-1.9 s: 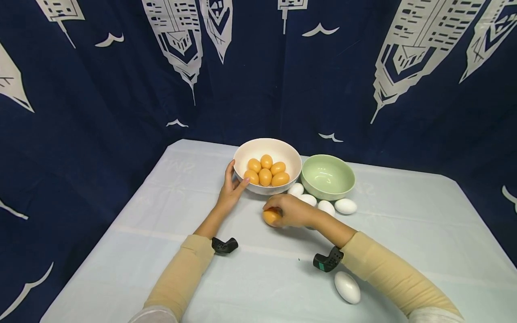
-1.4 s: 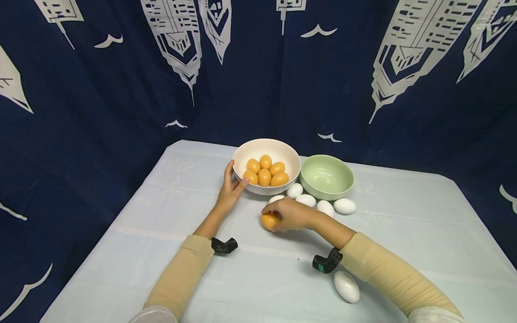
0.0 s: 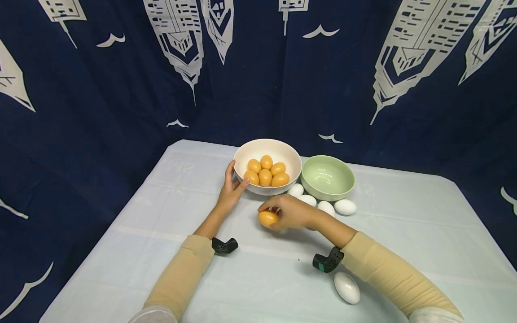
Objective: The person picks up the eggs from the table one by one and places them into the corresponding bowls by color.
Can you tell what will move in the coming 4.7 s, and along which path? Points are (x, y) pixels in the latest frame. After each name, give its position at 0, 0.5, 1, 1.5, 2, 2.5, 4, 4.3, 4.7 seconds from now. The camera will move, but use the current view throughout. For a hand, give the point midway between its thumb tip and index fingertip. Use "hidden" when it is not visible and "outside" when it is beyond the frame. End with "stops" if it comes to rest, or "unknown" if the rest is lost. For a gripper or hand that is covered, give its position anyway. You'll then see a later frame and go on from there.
orange egg: (268, 218) (270, 205) (271, 186) (271, 176) (270, 178) (268, 180) (265, 184) stops
right hand: (270, 221) (273, 207) (275, 186) (274, 175) (274, 178) (274, 180) (283, 172) (298, 168) (322, 168)

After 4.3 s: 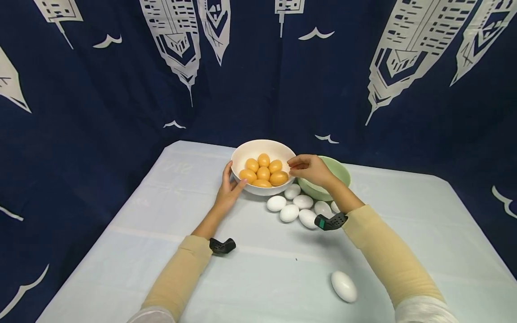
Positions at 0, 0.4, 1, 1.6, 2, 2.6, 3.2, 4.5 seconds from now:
left hand: (244, 170) (244, 170) (244, 169) (245, 170) (244, 170) (241, 163) (264, 163) (350, 285)
right hand: (295, 168) (318, 168) (351, 171) (356, 179) (353, 182) stops

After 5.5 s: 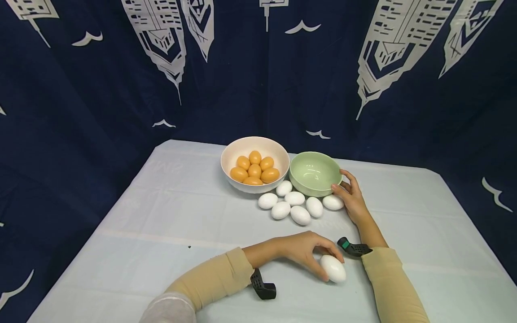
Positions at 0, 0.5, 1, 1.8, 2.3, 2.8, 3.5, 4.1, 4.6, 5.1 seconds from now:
white egg: (333, 268) (326, 232) (319, 201) (321, 171) (319, 174) (317, 176) stops
white egg: (301, 215) (301, 215) (301, 215) (300, 226) (298, 235) stops
left hand: (340, 270) (332, 234) (327, 202) (329, 172) (327, 174) (325, 177) (323, 182) (321, 182) (324, 179) (324, 178)

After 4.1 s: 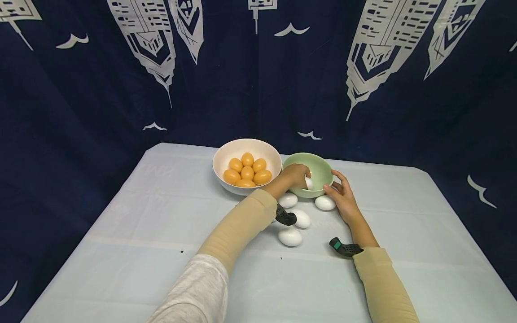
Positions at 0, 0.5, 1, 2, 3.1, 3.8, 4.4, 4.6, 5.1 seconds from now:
white egg: (290, 237) (290, 237) (290, 237) (290, 237) (290, 236) (290, 237) (291, 237) (292, 237) (294, 227)
left hand: (314, 183) (316, 179) (316, 179) (304, 201) (301, 236) (299, 238) (299, 238) (300, 238) (303, 228)

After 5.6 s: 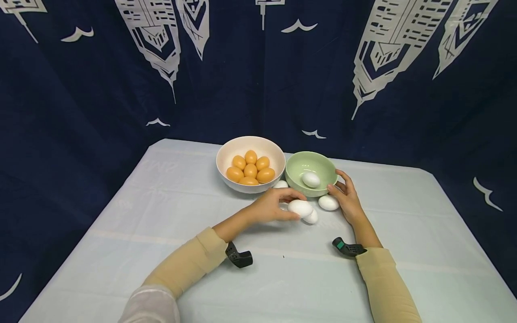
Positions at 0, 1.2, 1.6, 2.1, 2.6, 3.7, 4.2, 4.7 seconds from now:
white egg: (301, 208) (312, 182) (312, 178) (313, 179) (313, 180) stops
left hand: (309, 209) (321, 183) (322, 177) (323, 178) (322, 180) (320, 183) stops

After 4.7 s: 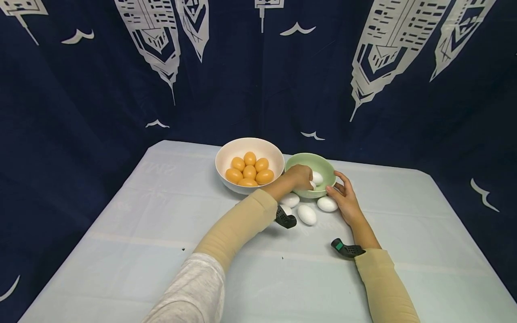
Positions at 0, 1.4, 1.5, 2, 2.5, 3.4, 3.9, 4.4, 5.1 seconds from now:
white egg: hidden hidden hidden hidden hidden (265, 206) (264, 207) (265, 206) (280, 214)
left hand: (316, 184) (320, 182) (320, 183) (309, 188) (295, 196) (273, 206) (275, 207) (274, 206) (289, 216)

